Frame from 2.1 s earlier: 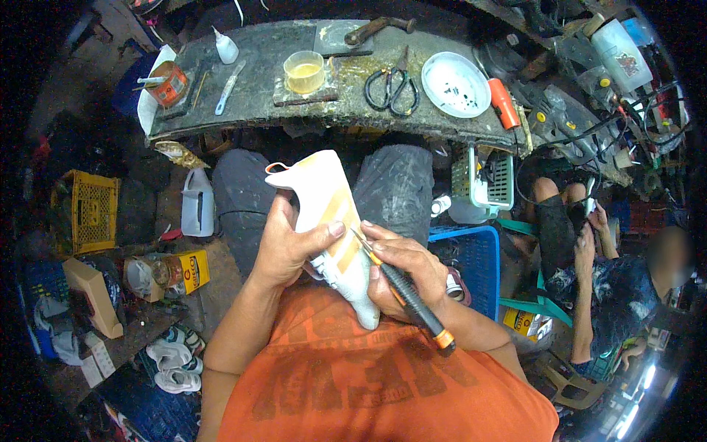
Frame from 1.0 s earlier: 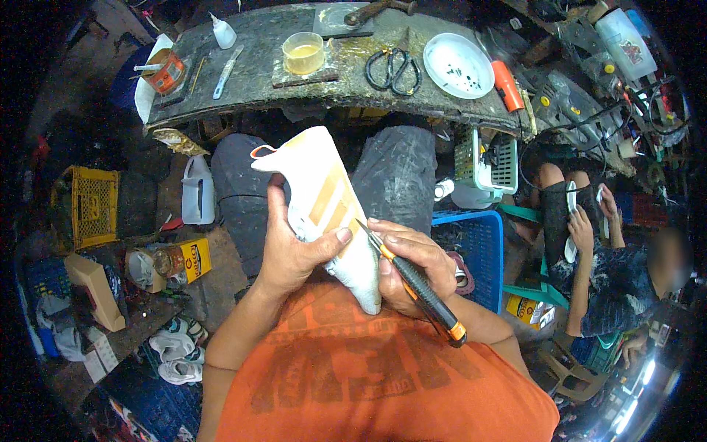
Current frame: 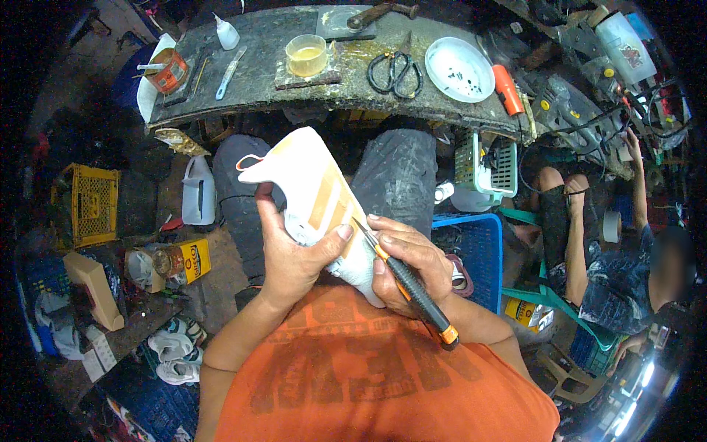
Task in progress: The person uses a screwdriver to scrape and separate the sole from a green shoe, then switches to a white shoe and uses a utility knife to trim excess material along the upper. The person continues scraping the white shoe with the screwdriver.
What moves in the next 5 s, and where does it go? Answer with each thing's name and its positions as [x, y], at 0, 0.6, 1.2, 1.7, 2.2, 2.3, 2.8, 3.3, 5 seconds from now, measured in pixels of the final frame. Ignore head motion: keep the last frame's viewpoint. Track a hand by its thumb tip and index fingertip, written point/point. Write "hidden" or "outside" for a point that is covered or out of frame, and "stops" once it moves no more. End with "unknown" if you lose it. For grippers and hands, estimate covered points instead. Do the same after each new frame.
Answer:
white sneaker with orange stripes: [325, 207] [322, 208] [323, 209] [324, 206] [296, 196] [299, 197] [306, 199] [344, 181] [356, 194]
black and orange utility knife: [411, 287] [404, 295] [404, 301] [412, 296] [450, 150] [424, 107] [395, 50] stops
orange-handled screwdriver: [507, 88] [507, 88] [507, 88] [507, 88] [507, 88] [507, 88] [505, 80] [517, 159] [411, 242]
left hand: [343, 228]/[280, 172] [340, 221]/[278, 174] [338, 220]/[279, 175] [339, 215]/[285, 170] [291, 191]/[272, 152] [284, 188]/[276, 153] [303, 182]/[294, 141] [355, 185]/[351, 158] [345, 210]/[344, 228]
right hand: [378, 256]/[386, 236] [367, 262]/[376, 246] [369, 264]/[376, 249] [374, 260]/[378, 245] [429, 115]/[432, 91] [428, 98]/[416, 69] [496, 81]/[510, 77] [512, 169]/[508, 153] [398, 250]/[409, 233]

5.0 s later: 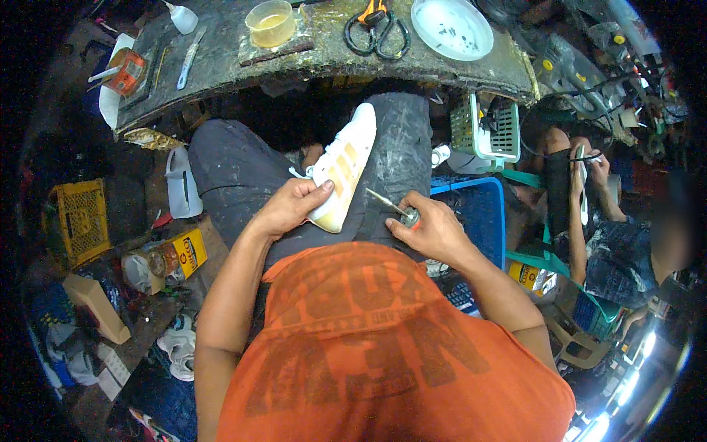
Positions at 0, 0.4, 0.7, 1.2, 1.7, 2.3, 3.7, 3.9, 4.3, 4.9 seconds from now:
right hand: [395, 226]/[406, 206] [391, 217]/[402, 206] stops

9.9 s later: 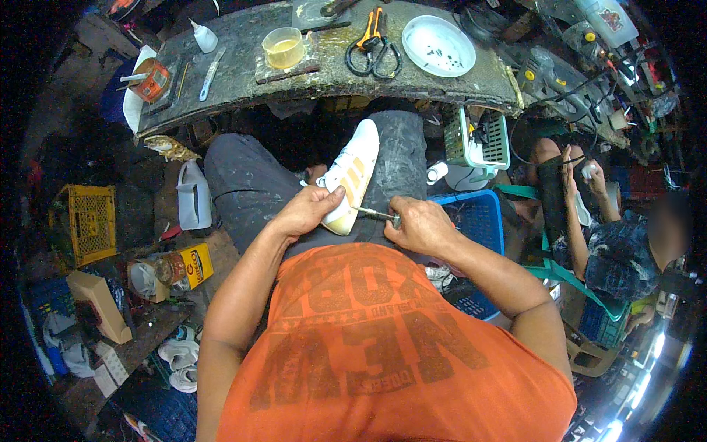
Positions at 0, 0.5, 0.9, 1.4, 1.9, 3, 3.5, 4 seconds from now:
white sneaker with orange stripes: [350, 177] [347, 175] [333, 177] [329, 183] stops
left hand: [342, 189]/[347, 213] [338, 189]/[336, 207] [334, 201]/[334, 206] [339, 202]/[337, 209] [333, 194]/[340, 212] stops

